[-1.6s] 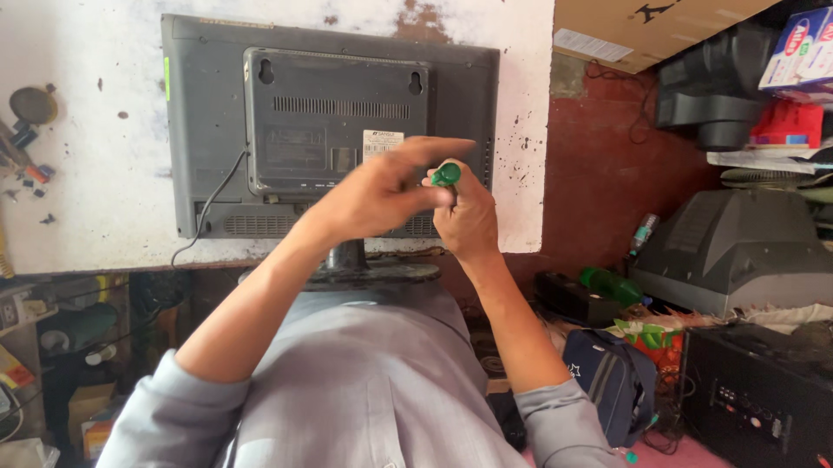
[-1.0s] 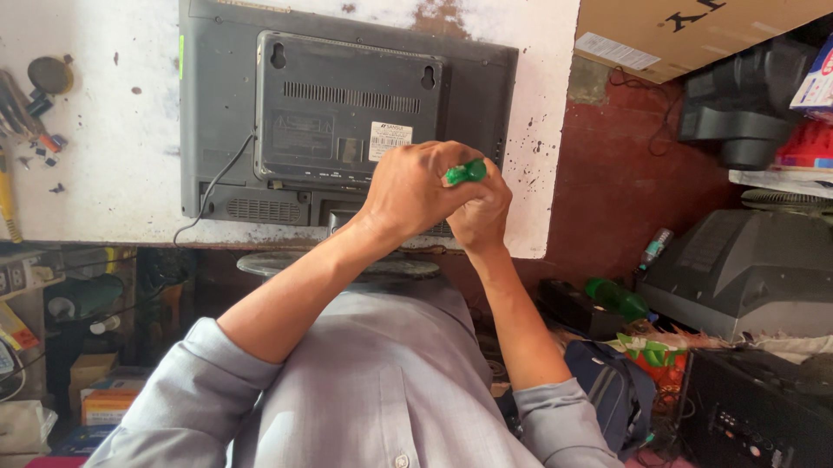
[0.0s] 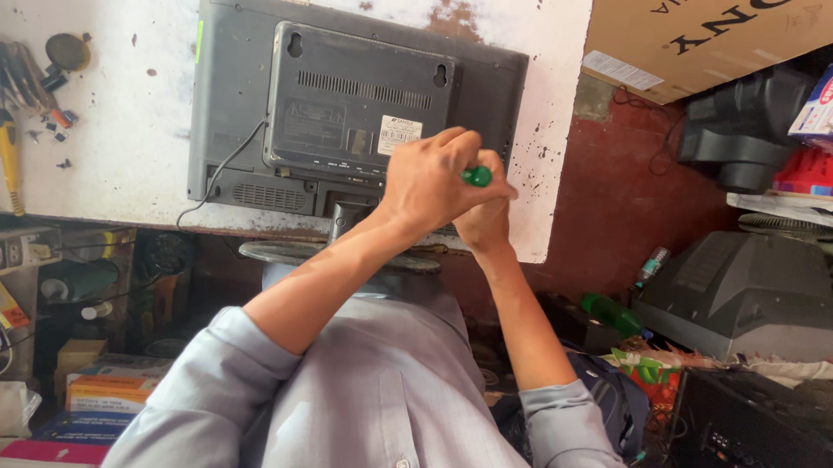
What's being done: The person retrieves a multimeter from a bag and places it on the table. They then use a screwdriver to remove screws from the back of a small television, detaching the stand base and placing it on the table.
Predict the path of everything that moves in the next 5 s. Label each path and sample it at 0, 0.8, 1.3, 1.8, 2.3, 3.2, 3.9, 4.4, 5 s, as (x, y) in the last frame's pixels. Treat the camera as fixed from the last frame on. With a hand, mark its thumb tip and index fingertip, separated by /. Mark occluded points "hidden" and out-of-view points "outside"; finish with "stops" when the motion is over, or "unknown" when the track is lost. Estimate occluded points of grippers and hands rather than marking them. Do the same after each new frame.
green-handled screwdriver: (475, 175) (474, 169) (489, 174) (490, 184) (574, 218) (510, 242) hidden hidden hidden
left hand: (516, 194)/(464, 164) (508, 210)/(451, 161) (430, 190)/(443, 160) (432, 195)/(454, 177) (447, 189)/(447, 181) (479, 226)/(492, 203) (478, 225)/(477, 214) unknown
right hand: (446, 178)/(464, 169) (445, 181)/(465, 177) (462, 176)/(473, 148) (450, 184)/(473, 161) (536, 204)/(554, 198) (498, 226)/(504, 217) (472, 188)/(465, 182) unknown

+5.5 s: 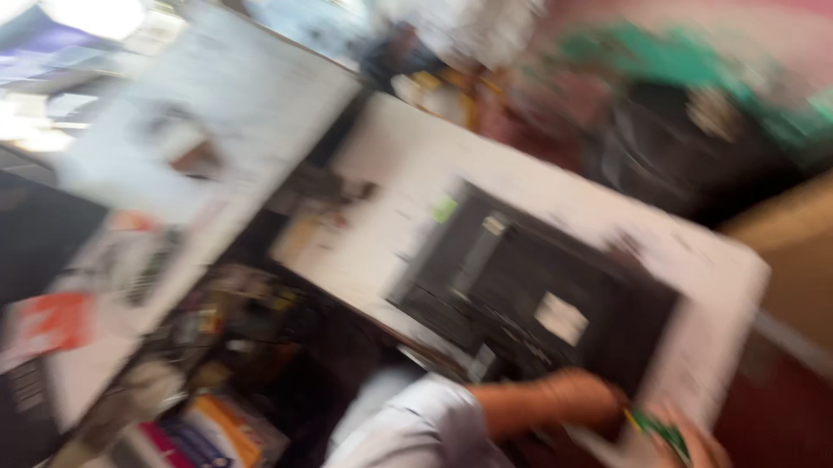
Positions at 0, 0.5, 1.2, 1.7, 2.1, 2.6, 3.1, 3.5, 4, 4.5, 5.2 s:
green-handled screwdriver: (659, 432) outside outside outside (631, 438) (617, 426) (601, 407) (608, 421) (612, 416) (615, 412) hidden
left hand: (626, 421)/(623, 413) (646, 459)/(642, 447) (645, 451)/(641, 442) (618, 393)/(619, 394) (532, 363)/(544, 365) (513, 358)/(534, 364) (594, 409)/(624, 393) (607, 432)/(607, 402) (612, 416)/(614, 387) (620, 420)/(584, 387) (623, 434)/(609, 408)
right hand: (658, 389)/(685, 368) (670, 460)/(691, 452) outside outside (604, 416)/(613, 414) (595, 404)/(601, 404) (583, 399)/(590, 398) (569, 400)/(594, 394) (587, 408)/(604, 393) (589, 414)/(603, 402) (575, 404)/(601, 394)

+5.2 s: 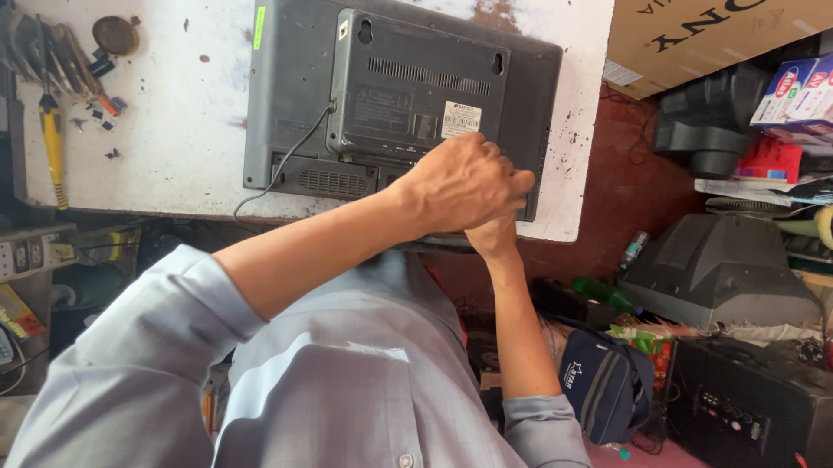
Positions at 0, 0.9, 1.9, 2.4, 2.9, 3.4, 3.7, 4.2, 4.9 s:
green-handled screwdriver: hidden (508, 184) (553, 175) (559, 182) (468, 198) (471, 193) (448, 184) stops
left hand: (515, 202)/(497, 184) (452, 181)/(445, 176) (397, 158)/(378, 148) (172, 150)/(162, 120) (134, 149)/(129, 129) (179, 151)/(180, 142) (264, 155)/(263, 145) (427, 193)/(441, 175) (431, 191)/(444, 182)
right hand: (459, 194)/(478, 172) (480, 182)/(493, 163) (523, 173)/(547, 158) (513, 169)/(542, 157) (452, 195)/(464, 185) (453, 190)/(471, 180) (428, 184)/(459, 162) (439, 167)/(444, 199) (451, 188)/(455, 187)

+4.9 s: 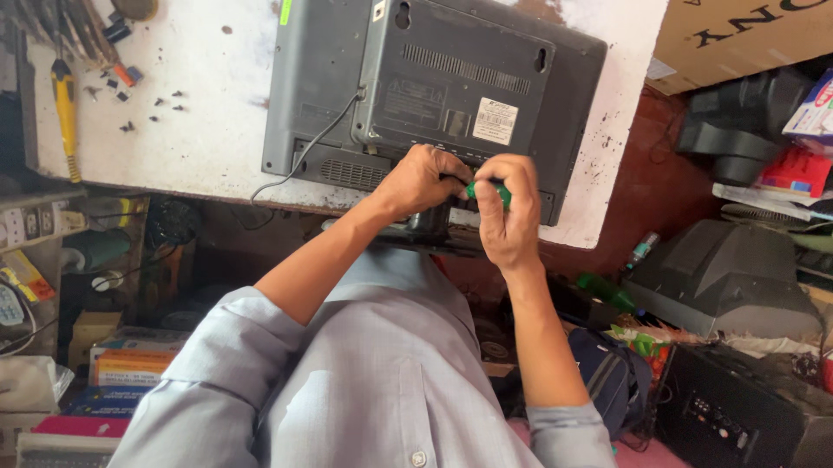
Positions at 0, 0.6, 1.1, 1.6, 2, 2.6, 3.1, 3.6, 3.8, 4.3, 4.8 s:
green-handled screwdriver: (485, 192) (487, 172) (477, 181) (462, 177) (468, 168) (485, 171) (493, 182) (486, 182) (491, 183) (477, 179) (493, 169)
right hand: (489, 193)/(491, 190) (476, 168)/(499, 170) (464, 195)/(486, 166) (460, 188)/(477, 172) (481, 185)/(465, 180) (467, 202)/(481, 160) (492, 183)/(496, 153) (487, 193)/(484, 166) (488, 182)/(493, 158) (486, 193)/(480, 164) (470, 191)/(485, 152)

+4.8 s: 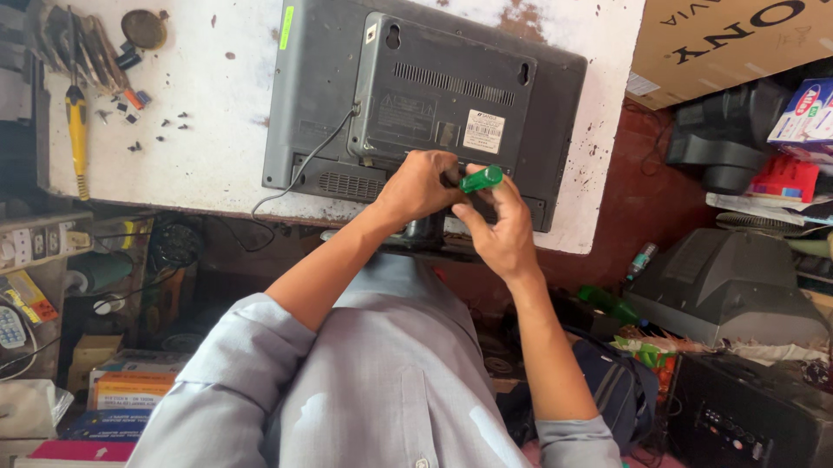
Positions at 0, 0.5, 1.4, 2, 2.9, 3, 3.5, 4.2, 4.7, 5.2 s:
green-handled screwdriver: (476, 181) (486, 191) (454, 176) (429, 169) (428, 177) (428, 178) (445, 178) (445, 177) (433, 181) (423, 185)
left hand: (458, 195)/(455, 181) (413, 245)/(393, 214) (398, 237)/(383, 228) (423, 183)/(420, 178) (420, 190)/(428, 184) (423, 189)/(431, 182) (426, 188)/(423, 179) (430, 191)/(434, 168) (422, 186)/(434, 176) (418, 189)/(433, 181)
right hand: (455, 202)/(467, 165) (462, 188)/(475, 176) (426, 175)/(436, 169) (420, 186)/(432, 164) (430, 167)/(437, 191) (440, 170)/(435, 178) (430, 170)/(436, 159) (435, 193)/(433, 159) (436, 184)/(432, 157) (433, 194)/(414, 166)

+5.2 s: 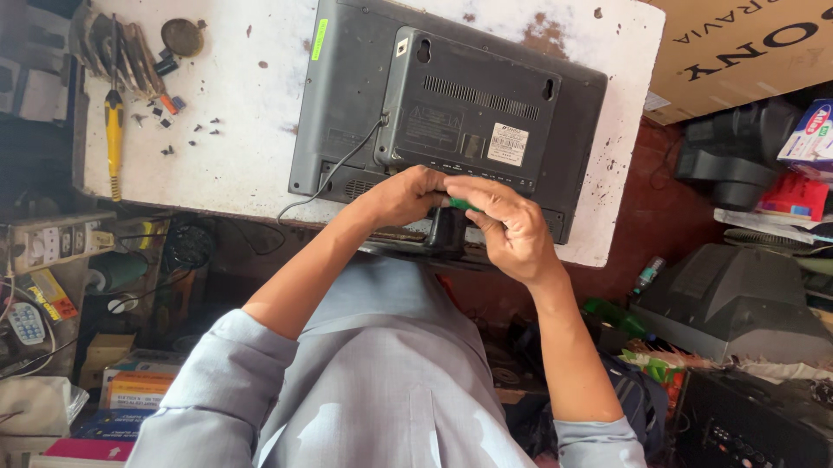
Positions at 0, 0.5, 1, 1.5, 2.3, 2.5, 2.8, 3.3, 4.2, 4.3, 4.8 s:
green-handled screwdriver: (459, 203) (462, 201) (466, 195) (469, 199) (473, 196) (481, 201) (534, 219) (528, 232) (514, 234) stops
left hand: (447, 205)/(462, 197) (448, 206)/(462, 195) (450, 207)/(463, 197) (451, 204)/(464, 198) (450, 203)/(464, 198) (456, 203)/(468, 200) (479, 213)/(499, 209) (488, 222)/(503, 221) (485, 224)/(501, 223) stops
right hand: (468, 212)/(454, 184) (462, 209)/(464, 187) (467, 208)/(467, 174) (471, 202)/(464, 174) (471, 196)/(474, 167) (490, 203)/(488, 176) (541, 222)/(553, 207) (534, 232)/(544, 220) (508, 236)/(526, 221) (497, 238)/(521, 222) (513, 237)/(514, 216)

